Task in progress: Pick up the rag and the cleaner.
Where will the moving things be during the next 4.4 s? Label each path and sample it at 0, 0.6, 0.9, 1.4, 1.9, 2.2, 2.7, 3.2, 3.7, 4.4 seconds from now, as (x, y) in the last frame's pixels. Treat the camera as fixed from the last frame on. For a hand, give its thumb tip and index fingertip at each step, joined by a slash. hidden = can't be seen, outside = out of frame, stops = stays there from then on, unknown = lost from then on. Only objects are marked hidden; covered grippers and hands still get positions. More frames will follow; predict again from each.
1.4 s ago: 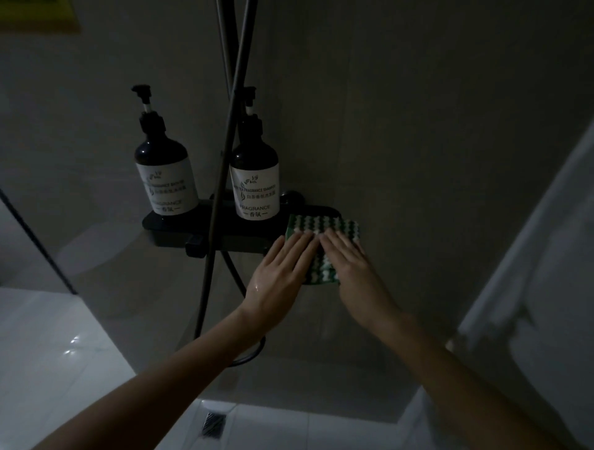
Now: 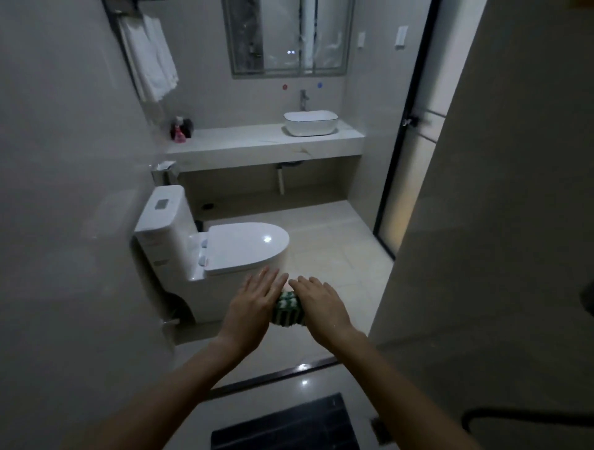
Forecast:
green and white striped rag: (287, 308) (299, 204) (307, 172) (306, 138) (310, 117) (305, 115) (274, 115) (241, 119) (233, 127) (232, 134)
left hand: (267, 318)/(281, 279) (286, 211)/(295, 190) (294, 179)/(303, 162) (295, 141)/(302, 128) (298, 126)/(305, 114) (295, 126)/(300, 115) (264, 115)/(268, 108) (234, 125)/(236, 118) (227, 129)/(228, 132) (228, 132)/(229, 138)
right hand: (293, 310)/(288, 277) (304, 202)/(301, 187) (311, 170)/(308, 159) (313, 136)/(305, 127) (316, 116)/(310, 111) (312, 113)/(304, 111) (279, 113)/(271, 111) (244, 117)/(240, 116) (240, 128)/(237, 130) (232, 141)/(236, 136)

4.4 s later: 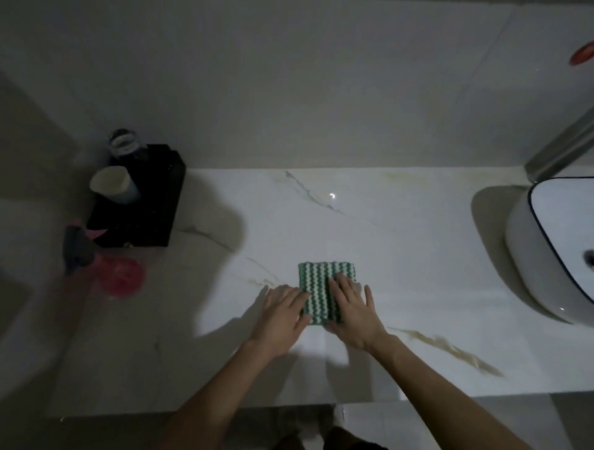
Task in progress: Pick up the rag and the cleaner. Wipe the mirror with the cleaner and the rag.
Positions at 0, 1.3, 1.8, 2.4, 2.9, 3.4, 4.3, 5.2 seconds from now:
green and white striped rag: (326, 289) (328, 282) (327, 280) (266, 267) (265, 266) (270, 264) (369, 216) outside
pink spray bottle: (108, 268) (108, 268) (108, 268) (108, 268) (108, 266) (118, 261) (299, 204) (343, 105)
left hand: (312, 314)/(309, 287) (236, 342)/(236, 319) (218, 339)/(214, 315) (122, 290)/(75, 272) (123, 268)/(70, 258) (128, 246)/(120, 251) (311, 187)/(308, 124) (370, 61)/(354, 51)
right hand: (321, 317)/(333, 274) (339, 339)/(321, 301) (326, 297)/(312, 276) (285, 276)/(269, 245) (293, 283)/(273, 249) (299, 283)/(279, 246) (392, 245)/(386, 199) outside

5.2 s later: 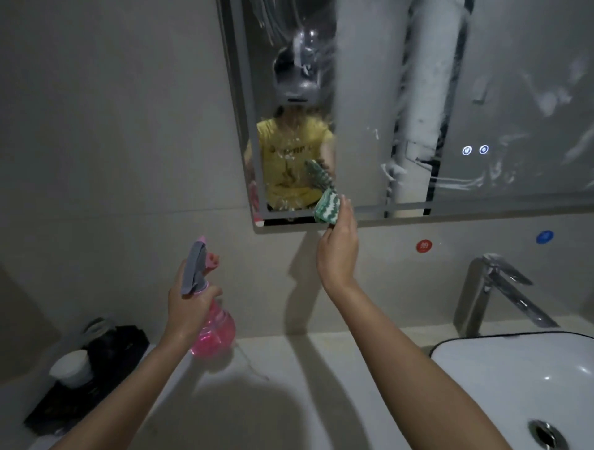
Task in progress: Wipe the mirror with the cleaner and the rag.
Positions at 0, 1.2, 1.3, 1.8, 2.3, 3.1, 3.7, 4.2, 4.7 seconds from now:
green and white striped rag: (329, 207) (274, 152) (277, 148) (272, 115) (271, 114) (279, 206) (272, 137) (270, 129) (289, 211)
pink spray bottle: (209, 311) (204, 232) (205, 229) (187, 168) (181, 152) (219, 241) (206, 188) (214, 198) (232, 242)
left hand: (215, 288)/(211, 281) (217, 220)/(208, 185) (219, 217)/(209, 184) (199, 145)/(196, 128) (196, 125)/(190, 107) (230, 225)/(224, 197) (218, 164)/(209, 144) (225, 176)/(217, 155) (243, 223)/(240, 207)
right hand: (339, 234)/(346, 197) (249, 169)/(270, 144) (260, 164)/(269, 141) (251, 115)/(248, 102) (249, 110)/(255, 82) (260, 212)/(256, 191) (250, 136)/(248, 108) (248, 129)/(248, 100) (272, 215)/(270, 193)

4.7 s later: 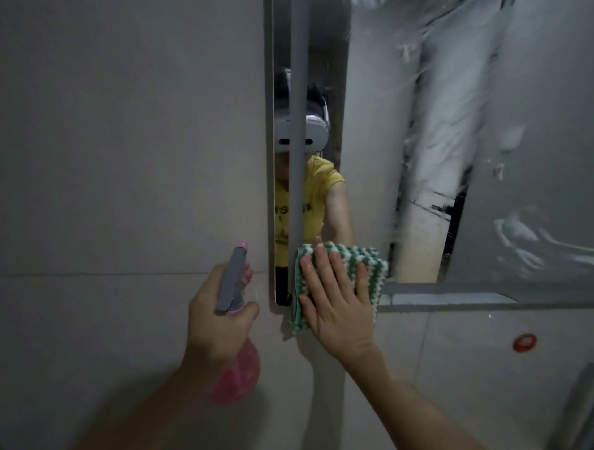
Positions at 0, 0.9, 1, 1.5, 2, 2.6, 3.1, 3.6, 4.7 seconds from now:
green and white striped rag: (339, 285) (383, 129) (397, 154) (394, 267) (408, 177) (409, 122) (404, 260) (461, 186) (464, 272)
pink spray bottle: (235, 341) (251, 250) (264, 262) (295, 337) (322, 283) (326, 254) (350, 337) (417, 283) (452, 351)
left hand: (259, 304)/(255, 274) (270, 198)/(271, 164) (282, 216)/(286, 179) (310, 293)/(312, 263) (318, 233)/(338, 177) (330, 202)/(341, 150) (354, 285)/(357, 237) (403, 232)/(446, 184) (438, 308)/(467, 270)
right hand: (304, 287)/(308, 251) (341, 126)/(355, 73) (358, 149)/(373, 101) (358, 270)/(369, 232) (369, 172)/(377, 124) (367, 119)/(379, 67) (368, 267)/(368, 230) (425, 193)/(422, 150) (426, 277)/(431, 242)

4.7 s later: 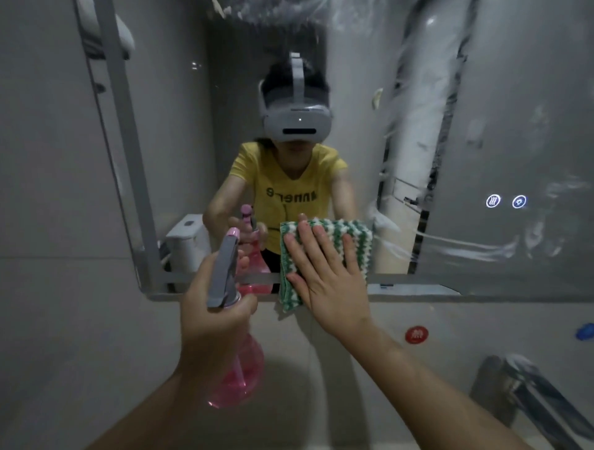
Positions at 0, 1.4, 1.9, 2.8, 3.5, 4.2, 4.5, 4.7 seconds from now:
green and white striped rag: (326, 262) (339, 167) (367, 257) (448, 94) (401, 270) (385, 130) (377, 137) (362, 205)
pink spray bottle: (235, 339) (236, 245) (307, 339) (377, 217) (348, 359) (308, 265) (267, 294) (269, 332)
left hand: (252, 296)/(260, 258) (256, 191)/(250, 155) (316, 290)/(326, 257) (373, 167)/(400, 117) (345, 313)/(357, 266) (319, 214)/(324, 180) (278, 241)/(281, 218) (278, 283)/(281, 226)
right hand: (292, 266)/(292, 230) (298, 171)/(302, 121) (337, 266)/(332, 229) (405, 88)/(420, 29) (367, 271)/(375, 236) (347, 127)/(348, 76) (338, 135)/(352, 82) (324, 207)/(328, 165)

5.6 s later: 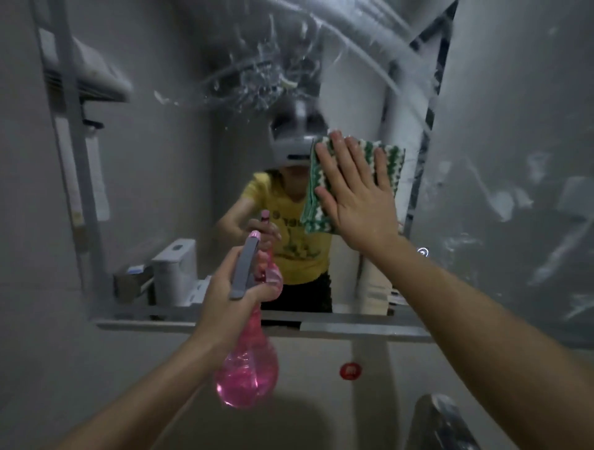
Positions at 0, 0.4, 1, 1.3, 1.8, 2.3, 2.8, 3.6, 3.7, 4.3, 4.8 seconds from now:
green and white striped rag: (354, 186) (356, 190) (349, 313) (348, 305) (372, 167) (386, 183) (475, 209) (391, 201) (373, 199) (430, 203) (513, 210)
pink spray bottle: (247, 338) (269, 346) (286, 419) (300, 397) (284, 319) (328, 323) (431, 330) (337, 327) (307, 334) (368, 339) (469, 344)
left hand: (285, 284)/(275, 256) (302, 285)/(292, 265) (309, 372)/(301, 345) (321, 345)/(308, 328) (307, 257)/(299, 247) (348, 266)/(339, 254) (429, 276)/(428, 261) (338, 270)/(339, 258) (318, 274)/(315, 263) (376, 284)/(370, 269) (465, 285)/(475, 275)
right hand: (321, 181)/(328, 142) (326, 183)/(338, 144) (320, 312)/(323, 281) (320, 305)/(320, 273) (341, 162)/(348, 122) (357, 183)/(357, 145) (442, 210)/(442, 175) (356, 200)/(361, 160) (339, 199)/(342, 159) (399, 205)/(400, 166) (480, 209)/(488, 171)

